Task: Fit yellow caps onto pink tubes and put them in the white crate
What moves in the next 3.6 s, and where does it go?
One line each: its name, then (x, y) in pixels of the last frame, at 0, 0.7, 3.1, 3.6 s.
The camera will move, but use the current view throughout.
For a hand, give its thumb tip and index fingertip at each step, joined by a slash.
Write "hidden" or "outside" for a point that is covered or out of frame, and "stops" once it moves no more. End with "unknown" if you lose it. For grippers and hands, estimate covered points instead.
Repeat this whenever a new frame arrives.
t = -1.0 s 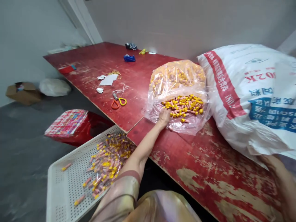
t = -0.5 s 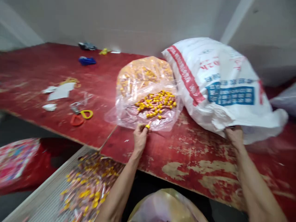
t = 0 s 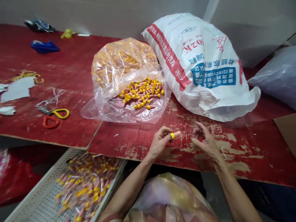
pink tube with yellow cap: (175, 134) (172, 145) hidden hidden
clear plastic tube: (196, 133) (178, 146) hidden hidden
pink tube with yellow cap: hidden hidden (154, 134) (158, 141)
left hand: (173, 134)/(171, 133) (170, 143)/(167, 144) (152, 134)/(152, 132) (156, 139)/(156, 138)
right hand: (194, 137)/(195, 125) (176, 148)/(171, 144) (169, 141)/(167, 134) (167, 144)/(165, 140)

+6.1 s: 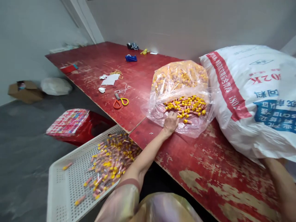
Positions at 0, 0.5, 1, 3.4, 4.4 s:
pink tube with yellow cap: hidden (180, 126) (194, 166) hidden hidden
pink tube with yellow cap: hidden hidden hidden (180, 122) (209, 170)
left hand: (178, 119)/(178, 117) (178, 129)/(181, 127) (194, 165)/(193, 164) (180, 124)/(179, 122) (209, 166)/(203, 163)

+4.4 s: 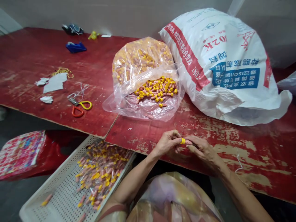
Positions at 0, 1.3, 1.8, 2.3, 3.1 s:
pink tube with yellow cap: hidden hidden hidden (147, 113) (182, 134)
left hand: (184, 139)/(180, 139) (99, 158)/(101, 159) (139, 98)/(142, 96) (149, 109)/(147, 110) (179, 134)/(182, 136)

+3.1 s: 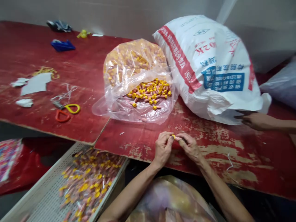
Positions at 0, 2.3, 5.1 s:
left hand: (172, 137)/(176, 140) (156, 128)/(157, 127) (136, 109)/(134, 109)
right hand: (178, 139)/(175, 138) (178, 135)/(178, 131) unknown

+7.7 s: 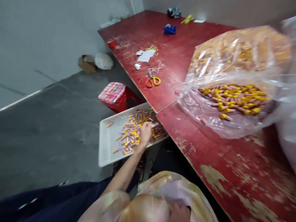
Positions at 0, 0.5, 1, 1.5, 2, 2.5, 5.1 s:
pink tube with yellow cap: hidden hidden hidden (250, 157) (241, 156) (239, 163) hidden
clear plastic tube: hidden hidden hidden (270, 175) (273, 172) (247, 171) hidden
left hand: (152, 124)/(153, 126) (205, 107)/(209, 107) (220, 108)/(222, 108) (248, 159)/(248, 157) (240, 157)/(234, 151) (236, 161)/(240, 160) (225, 112)/(218, 110)

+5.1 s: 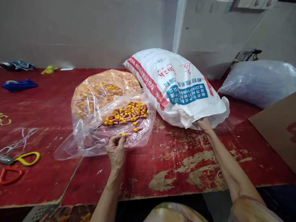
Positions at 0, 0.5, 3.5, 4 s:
pink tube with yellow cap: (125, 134) (165, 152) hidden hidden
left hand: (125, 136)/(123, 137) (163, 152)/(161, 150) (133, 126)/(133, 123) (165, 154)/(163, 150)
right hand: (196, 119)/(198, 118) (185, 149)/(187, 142) unknown

